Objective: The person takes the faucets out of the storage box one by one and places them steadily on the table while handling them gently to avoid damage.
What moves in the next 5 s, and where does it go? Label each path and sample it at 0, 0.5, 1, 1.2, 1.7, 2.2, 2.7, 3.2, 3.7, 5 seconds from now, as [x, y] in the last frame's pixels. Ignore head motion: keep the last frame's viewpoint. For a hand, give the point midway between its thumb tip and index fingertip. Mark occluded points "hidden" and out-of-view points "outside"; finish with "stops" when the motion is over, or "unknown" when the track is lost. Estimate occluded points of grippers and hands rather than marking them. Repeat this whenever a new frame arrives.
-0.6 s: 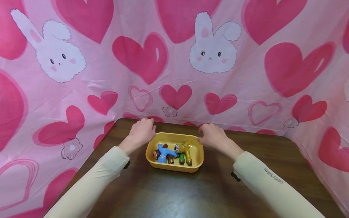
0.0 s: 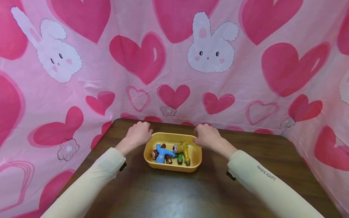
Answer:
left hand: [150, 132] [147, 138] [147, 144] [148, 146] stops
right hand: [195, 140] [194, 142] [193, 142] [193, 143] [193, 145] [191, 146] [190, 146] [189, 148] [185, 150] [185, 155]

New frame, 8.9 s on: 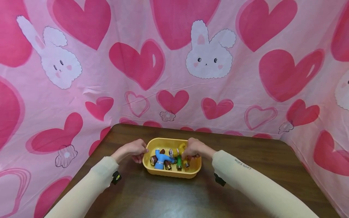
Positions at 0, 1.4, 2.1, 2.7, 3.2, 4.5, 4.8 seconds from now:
yellow faucet: [182, 151] [186, 150] [188, 149] [190, 148] [193, 148] [202, 147] [204, 147]
right hand: [185, 159] [189, 158] [192, 158] [194, 157] [198, 156] [208, 155] [209, 156]

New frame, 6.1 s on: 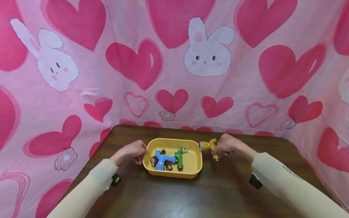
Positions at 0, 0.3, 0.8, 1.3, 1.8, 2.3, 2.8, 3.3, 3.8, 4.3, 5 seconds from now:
yellow faucet: [212, 147] [213, 146] [215, 147] [217, 148] [218, 150] [219, 152] [219, 153] [219, 154] [219, 155] stops
right hand: [217, 156] [219, 156] [220, 156] [222, 157] [223, 159] [224, 161] [224, 162] [224, 163] stops

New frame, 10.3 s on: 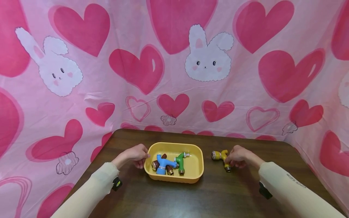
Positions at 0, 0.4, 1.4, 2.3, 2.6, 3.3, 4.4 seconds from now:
right hand: [229, 165] [229, 165] [229, 164] [227, 162] [225, 161] [221, 161] [210, 160]

